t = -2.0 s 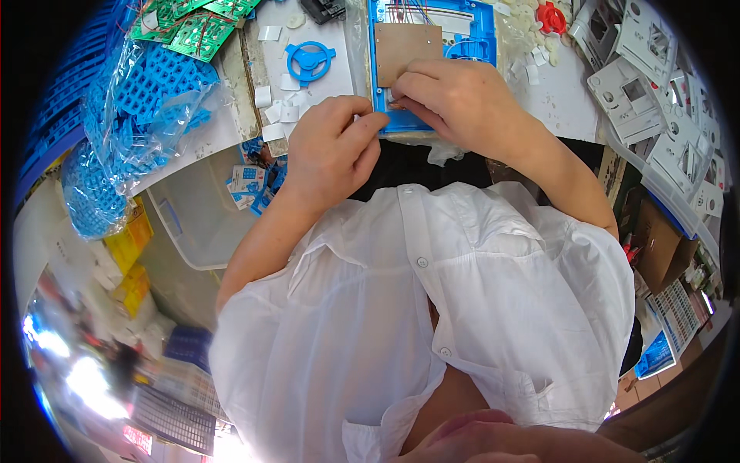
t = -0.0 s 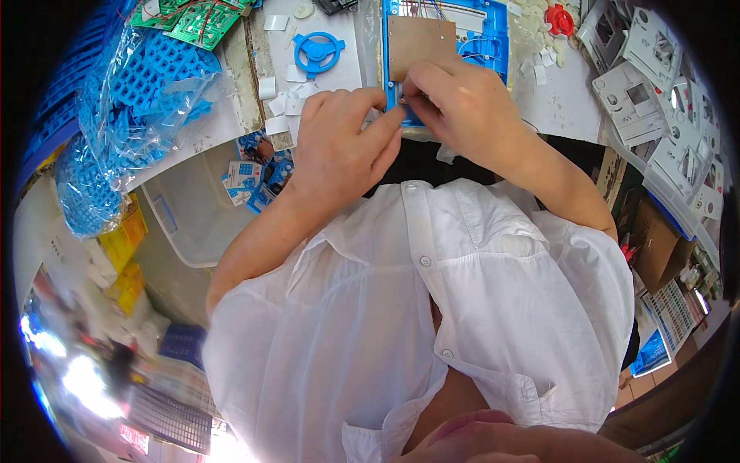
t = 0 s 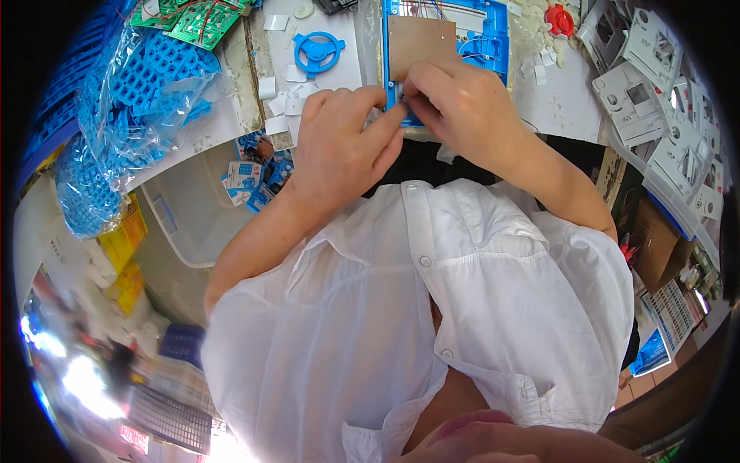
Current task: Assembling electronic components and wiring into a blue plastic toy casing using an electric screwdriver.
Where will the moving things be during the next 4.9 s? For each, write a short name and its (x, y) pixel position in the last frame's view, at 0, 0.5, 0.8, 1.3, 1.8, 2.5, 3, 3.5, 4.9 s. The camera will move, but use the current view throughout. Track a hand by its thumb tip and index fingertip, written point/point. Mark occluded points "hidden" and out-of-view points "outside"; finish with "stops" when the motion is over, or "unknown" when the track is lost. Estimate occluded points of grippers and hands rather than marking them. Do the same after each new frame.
small white backing paper: (401, 94) (406, 96) (409, 88) (415, 71) (482, 80) (567, 96) hidden hidden hidden
left hand: (389, 131)/(399, 112) (395, 133)/(401, 109) (397, 142)/(406, 108) (409, 153)/(411, 105) (397, 152)/(411, 105) (375, 142)/(403, 101) (379, 131)/(404, 100) (373, 106)/(387, 84) (428, 139)/(459, 107)
right hand: (413, 99)/(416, 89) (419, 94)/(412, 81) (419, 81)/(417, 71) (431, 65)/(431, 57) (499, 79)/(501, 73) (569, 91)/(569, 85) (539, 86)/(540, 71) (493, 88)/(493, 75) (488, 134)/(492, 124)

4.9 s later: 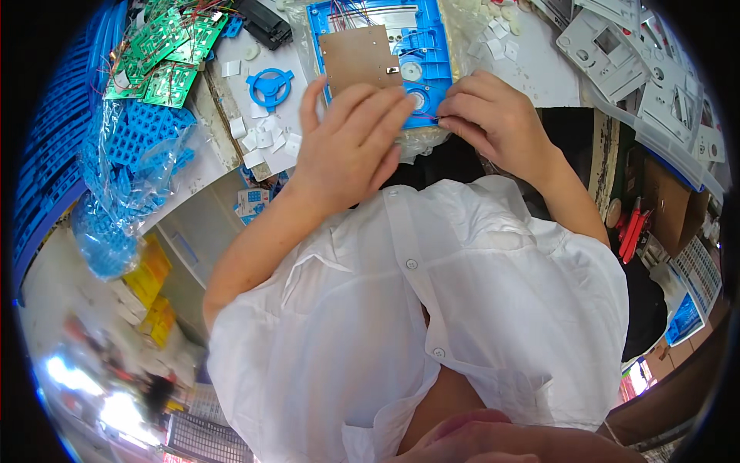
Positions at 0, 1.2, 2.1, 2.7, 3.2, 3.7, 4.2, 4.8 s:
blue plastic toy casing: (383, 66) (385, 57) (386, 52) stops
left hand: (390, 143)/(408, 105) (404, 142)/(427, 126) (412, 133)/(419, 121) (408, 106)/(413, 84) (405, 90)/(409, 62) (400, 113)/(412, 75) (384, 120)/(383, 39) (355, 55)/(354, 25)
right hand: (448, 123)/(449, 112) (448, 123)/(465, 116) (436, 51)/(410, 36) (439, 85)/(431, 77) (425, 51)/(421, 42) (363, 19)/(369, 6) (399, 72)/(382, 60) (416, 11)/(429, 7)

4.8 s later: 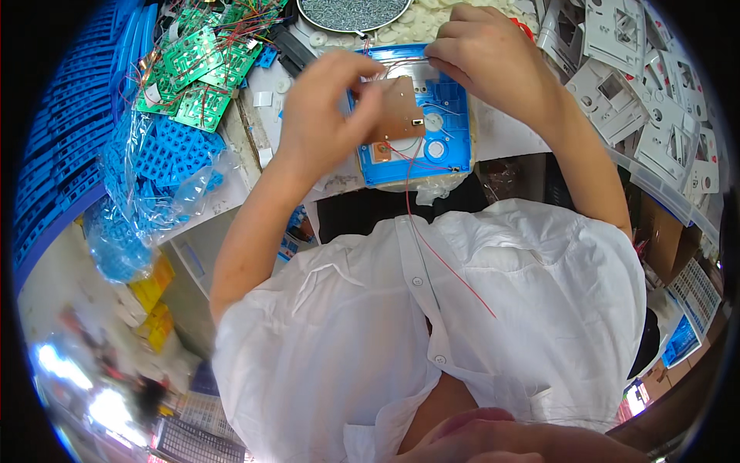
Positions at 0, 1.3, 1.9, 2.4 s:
left hand: (385, 103)/(385, 73) (391, 79)/(392, 72) (389, 83)/(393, 73) (396, 92)/(404, 82)
right hand: (441, 63)/(453, 60) (428, 87)/(430, 79) (430, 66)/(430, 57) (437, 108)/(431, 99)

